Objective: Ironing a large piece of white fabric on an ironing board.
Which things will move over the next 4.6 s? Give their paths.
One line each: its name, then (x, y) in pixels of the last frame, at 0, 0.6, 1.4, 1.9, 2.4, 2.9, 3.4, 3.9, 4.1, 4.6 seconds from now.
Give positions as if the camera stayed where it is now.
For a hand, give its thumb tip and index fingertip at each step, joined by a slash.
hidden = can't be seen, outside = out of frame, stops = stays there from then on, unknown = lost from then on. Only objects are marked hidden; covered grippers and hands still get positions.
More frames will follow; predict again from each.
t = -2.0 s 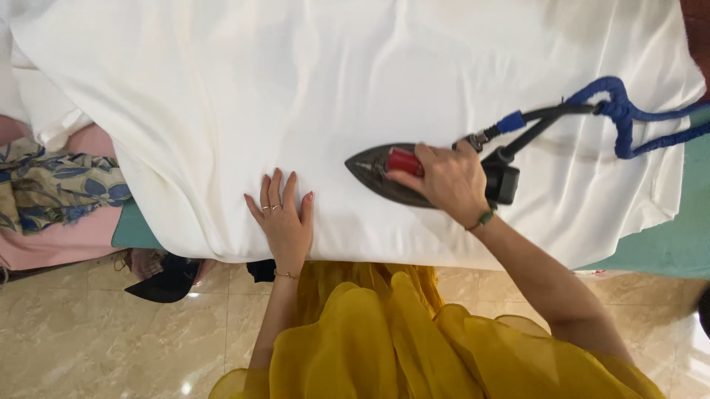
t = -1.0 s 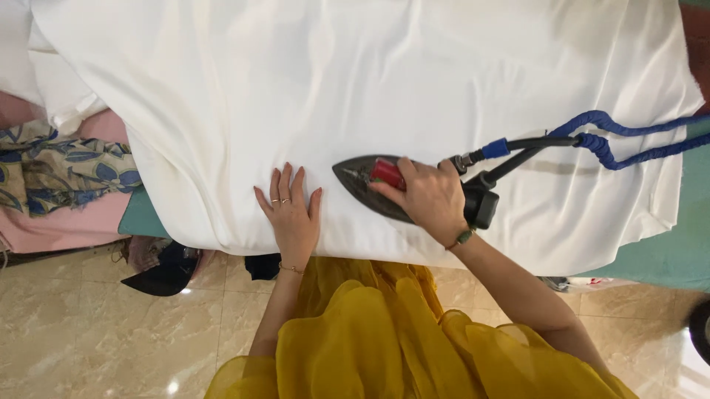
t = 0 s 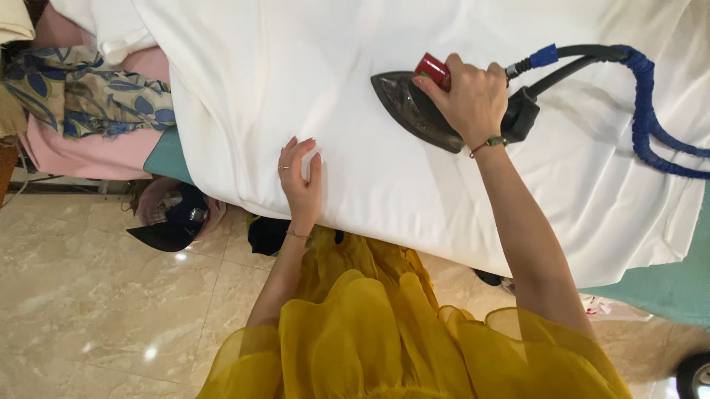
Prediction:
black steam iron with red handle: (451, 107) (452, 127) (455, 124) (460, 103) (465, 76) (465, 72) (460, 76) (444, 197) (444, 211) (453, 110)
left hand: (317, 156)/(314, 145) (317, 182)/(314, 170) (310, 193)/(308, 182) (310, 195)/(306, 185) (310, 197)/(304, 186) (310, 196)/(302, 183) (310, 195)/(301, 181) (313, 188)/(303, 175) (319, 178)/(311, 164) (311, 112)/(299, 90)
right hand: (413, 81)/(450, 83) (415, 107)/(454, 112) (420, 99)/(460, 111) (429, 71)/(465, 83) (438, 39)/(472, 53) (435, 30)/(469, 46) (427, 38)/(460, 46) (404, 193)/(437, 186) (404, 211)/(440, 207) (410, 86)/(447, 83)

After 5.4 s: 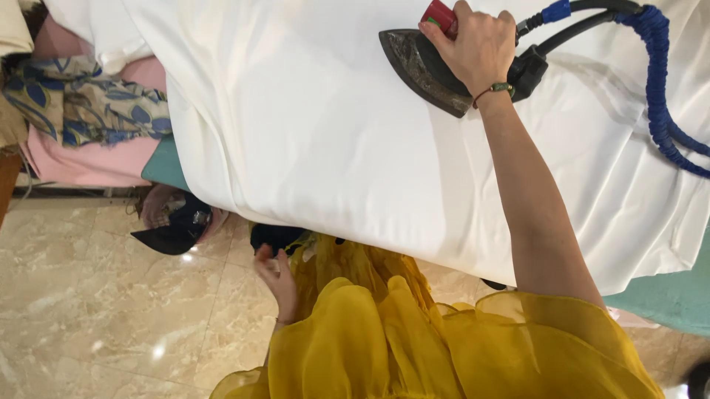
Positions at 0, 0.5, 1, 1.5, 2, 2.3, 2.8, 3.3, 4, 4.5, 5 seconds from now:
black steam iron with red handle: (459, 67) (449, 122) (450, 174) (457, 174) (457, 175) (458, 173) (457, 171) (458, 170) (458, 154) (461, 105) (467, 66)
left hand: (283, 250)/(271, 243) (319, 227)/(340, 224) (311, 231)/(340, 219) (300, 231)/(328, 217) (312, 232)/(323, 224) (312, 233)/(322, 226) (310, 235)/(320, 225) (309, 234)/(318, 225) (311, 233)/(319, 224) stops
right hand: (423, 27)/(456, 30) (407, 101)/(439, 92) (407, 166)/(444, 161) (414, 165)/(451, 163) (415, 164)/(454, 162) (417, 163)/(455, 162) (415, 161)/(453, 160) (417, 160)/(455, 160) (416, 142)/(455, 140) (420, 80)/(460, 84) (436, 30)/(466, 36)

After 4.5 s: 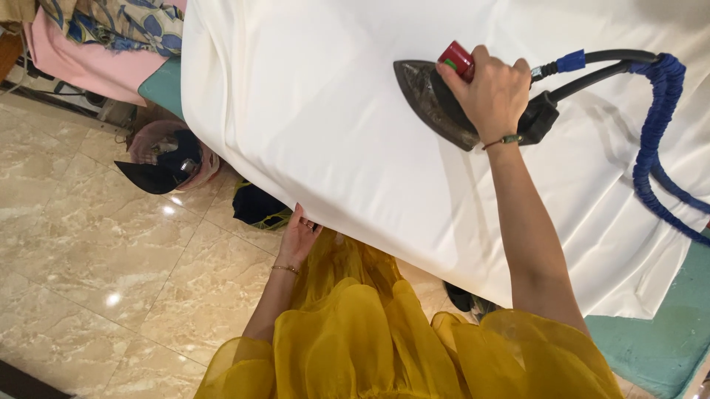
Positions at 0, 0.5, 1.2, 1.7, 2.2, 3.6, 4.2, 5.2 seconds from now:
black steam iron with red handle: (472, 101) (486, 64) (449, 149) (418, 215) (433, 124) (443, 138) (449, 155) (524, 155)
large white fabric: (410, 120) (415, 109) (406, 134) (410, 171) (400, 183) (404, 163) (421, 156) (450, 178)
left hand: (297, 205)/(307, 199) (298, 202)/(309, 198) (292, 208)/(305, 201) (288, 219)/(301, 208) (288, 219)/(304, 210) (275, 213)/(294, 201) (277, 208)/(298, 197) (301, 211)/(314, 202)
right hand: (436, 67)/(475, 79) (462, 20)/(491, 34) (409, 128)/(447, 132) (374, 209)/(413, 201) (393, 94)/(430, 101) (401, 117)/(439, 105) (408, 141)/(443, 134) (488, 136)/(529, 137)

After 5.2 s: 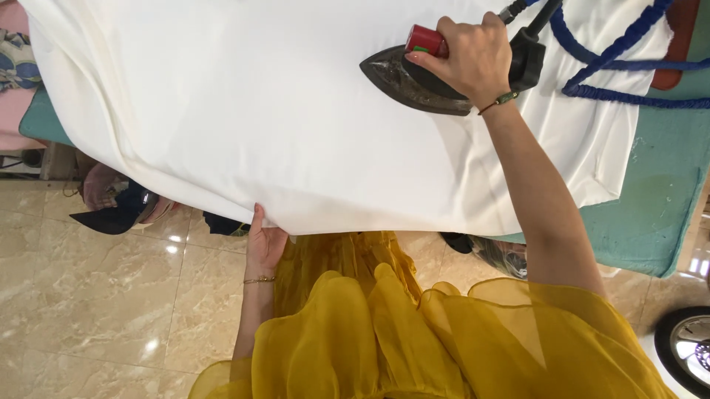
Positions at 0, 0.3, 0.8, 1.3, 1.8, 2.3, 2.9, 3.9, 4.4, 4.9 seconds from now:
black steam iron with red handle: (450, 73) (428, 129) (425, 138) (428, 59) (414, 181) (432, 46) (451, 40) (445, 40) (445, 38) (427, 74)
large white fabric: (327, 111) (318, 111) (318, 108) (323, 105) (339, 102) (352, 93) (362, 71) (356, 88) (356, 94) (343, 91)
left hand: (256, 205)/(269, 192) (249, 206)/(262, 195) (247, 205)/(261, 192) (249, 205)/(262, 192) (239, 202)/(256, 186) (231, 219)/(248, 201) (226, 216)/(244, 199) (226, 200)/(246, 187) (228, 201)/(248, 189) (207, 216)/(180, 221)
right hand: (408, 65)/(449, 52) (388, 132)/(423, 120) (386, 139)/(422, 129) (385, 40)/(422, 27) (372, 194)/(410, 181) (399, 17)/(435, 20) (439, 17)/(463, 23) (418, 3)/(453, 17) outside/(454, 12) (393, 46)/(431, 51)

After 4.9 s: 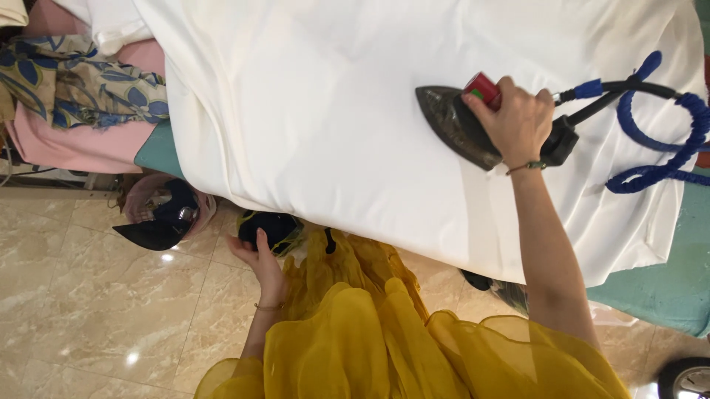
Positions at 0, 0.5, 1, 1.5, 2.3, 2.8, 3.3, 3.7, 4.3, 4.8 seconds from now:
black steam iron with red handle: (493, 126) (482, 148) (493, 96) (499, 69) (528, 204) (563, 144) (564, 282) outside outside (639, 277)
left hand: (263, 230)/(235, 231) (332, 195)/(316, 169) (338, 188)/(323, 163) (339, 185)/(323, 160) (340, 183)/(326, 159) (347, 193)/(333, 170) (347, 192)/(333, 170) (334, 188)/(327, 172) (289, 204)/(261, 197) (259, 228)/(285, 212)
right hand: (463, 99)/(498, 106) (449, 123)/(486, 134) (470, 62)/(500, 73) (477, 26)/(505, 39) (447, 218)/(482, 215) (507, 115)/(545, 114) (486, 271)/(488, 246) (642, 334)/(637, 315) outside (600, 317)/(576, 299)

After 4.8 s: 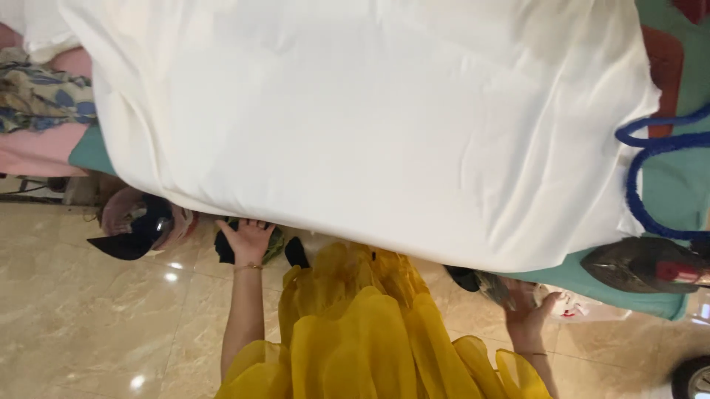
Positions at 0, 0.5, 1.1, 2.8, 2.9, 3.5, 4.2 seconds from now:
large white fabric: (366, 122) (368, 120) (366, 120) outside (328, 20) (348, 84) (356, 116)
left hand: (212, 220)/(245, 206) (169, 221)/(216, 204) (159, 217)/(208, 200) outside outside (127, 147)/(150, 135) (177, 231)/(192, 219)
right hand: (559, 290)/(540, 277) (430, 246)/(415, 234) (466, 249)/(458, 229) unknown

